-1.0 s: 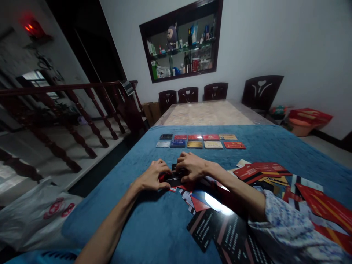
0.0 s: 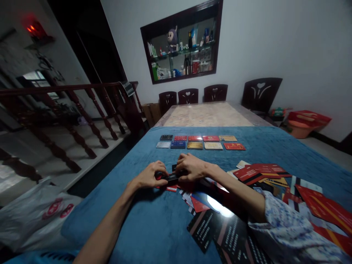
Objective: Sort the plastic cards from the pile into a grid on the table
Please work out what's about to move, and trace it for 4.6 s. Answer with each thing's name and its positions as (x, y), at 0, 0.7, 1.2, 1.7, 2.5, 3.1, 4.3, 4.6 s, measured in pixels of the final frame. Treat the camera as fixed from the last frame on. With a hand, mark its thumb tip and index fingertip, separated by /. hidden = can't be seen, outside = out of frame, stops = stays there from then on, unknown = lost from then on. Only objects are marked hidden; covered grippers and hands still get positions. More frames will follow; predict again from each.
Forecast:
black card with white text: (172, 179) (168, 165) (168, 165) (169, 165) (170, 167) (170, 168) (166, 156) (165, 148)
left hand: (167, 182)/(168, 180) (163, 167)/(166, 167) (162, 170)/(169, 161) (164, 172)/(169, 158) (164, 167)/(171, 164) (165, 173)/(169, 161) (159, 161)/(165, 152) (158, 154)/(163, 146)
right hand: (181, 180)/(177, 177) (177, 166)/(170, 163) (179, 169)/(171, 161) (179, 167)/(172, 158) (172, 174)/(173, 166) (175, 173)/(174, 163) (173, 161)/(173, 153) (171, 154)/(171, 148)

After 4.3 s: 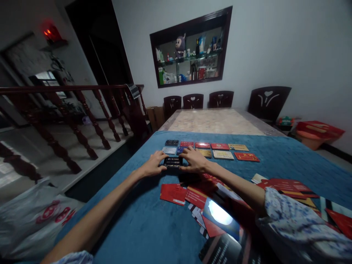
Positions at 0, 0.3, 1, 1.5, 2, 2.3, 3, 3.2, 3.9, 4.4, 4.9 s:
black card with white text: (173, 163) (171, 154) (171, 142) stops
left hand: (165, 168)/(171, 158) (164, 160)/(169, 152) (164, 147)/(168, 142) (165, 145)/(169, 142) (166, 145)/(170, 143) (165, 145)/(170, 144) (165, 144)/(171, 139) (165, 143)/(169, 139) (169, 155)/(171, 157) (170, 176)/(173, 177) (168, 205)/(175, 186)
right hand: (180, 169)/(179, 159) (178, 161)/(178, 154) (176, 146)/(177, 142) (176, 145)/(178, 142) (177, 145)/(178, 143) (177, 146)/(178, 144) (178, 145)/(179, 141) (181, 144)/(179, 140) (184, 150)/(183, 151) (181, 167)/(179, 169) (178, 177)/(177, 179)

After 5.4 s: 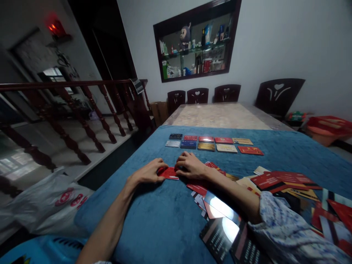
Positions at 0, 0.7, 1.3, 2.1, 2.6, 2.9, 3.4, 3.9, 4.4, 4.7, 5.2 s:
red card with round gold emblem: (170, 173) (170, 171) (172, 170) (170, 165) (171, 164) (171, 163) (172, 161) (172, 161) (179, 161) (189, 159) (205, 155)
left hand: (164, 178)/(169, 172) (164, 176)/(168, 177) (165, 175)/(167, 179) (162, 165)/(169, 162) (163, 169)/(171, 160) (163, 167)/(172, 160) (166, 168)/(171, 157) (167, 166)/(170, 158) (174, 166)/(177, 158) (181, 165)/(185, 158) (198, 160)/(201, 153)
right hand: (175, 174)/(175, 170) (177, 177)/(176, 172) (177, 176)/(177, 172) (179, 165)/(173, 161) (181, 168)/(173, 160) (180, 167)/(174, 158) (180, 168)/(177, 156) (180, 167)/(178, 157) (188, 167)/(186, 157) (197, 166)/(194, 157) (214, 162)/(212, 154)

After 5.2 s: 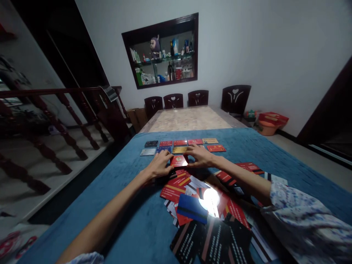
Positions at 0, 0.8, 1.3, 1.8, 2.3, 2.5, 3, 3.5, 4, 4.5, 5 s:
red card with round gold emblem: (179, 161) (193, 149) (196, 142) stops
left hand: (173, 167)/(175, 159) (187, 155)/(189, 150) (190, 147)/(191, 143) (190, 144)/(191, 143) (190, 145)/(191, 144) (189, 145)/(190, 144) (187, 144)/(191, 142) (180, 146)/(185, 144) (168, 160)/(173, 158) (158, 174)/(164, 172) (159, 186)/(164, 179)
right hand: (187, 166)/(185, 159) (201, 155)/(198, 149) (202, 146)/(201, 142) (202, 143)/(200, 141) (202, 144)/(201, 143) (202, 144)/(200, 142) (203, 144)/(199, 141) (198, 140)/(197, 141) (189, 152)/(186, 154) (177, 167)/(175, 168) (174, 178)/(171, 174)

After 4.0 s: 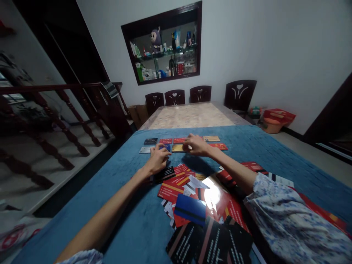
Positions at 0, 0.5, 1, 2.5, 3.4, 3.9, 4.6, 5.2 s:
black card with white text and stripe: (164, 174) (164, 174) (165, 175) (163, 167) (164, 162) (166, 161) (162, 161) (156, 154)
left hand: (167, 158)/(172, 156) (156, 172)/(162, 171) (157, 185)/(162, 177) (152, 170)/(158, 165) (155, 169)/(160, 159) (157, 169)/(160, 156) (153, 168)/(158, 156) (147, 161)/(154, 151)
right hand: (189, 150)/(185, 152) (176, 166)/(174, 167) (173, 176)/(170, 173) (174, 164)/(167, 162) (174, 166)/(166, 157) (174, 165)/(167, 154) (170, 168)/(166, 155) (162, 161)/(161, 152)

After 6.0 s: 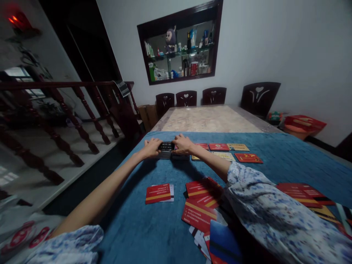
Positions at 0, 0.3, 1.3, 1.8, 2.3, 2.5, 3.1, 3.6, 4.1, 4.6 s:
left hand: (157, 152)/(164, 146) (159, 148)/(164, 144) (160, 148)/(164, 147) (159, 149)/(165, 142) (155, 149)/(160, 140) (154, 153)/(158, 145) (153, 166)/(159, 162) (154, 188)/(156, 187) (149, 205)/(156, 189) (151, 198)/(152, 194)
right hand: (172, 152)/(172, 146) (172, 149)/(173, 144) (171, 148)/(172, 145) (171, 149)/(171, 143) (172, 146)/(172, 147) (172, 149)/(172, 151) (173, 166)/(172, 168) (165, 194)/(165, 186) (166, 205)/(167, 192) (165, 196)/(166, 191)

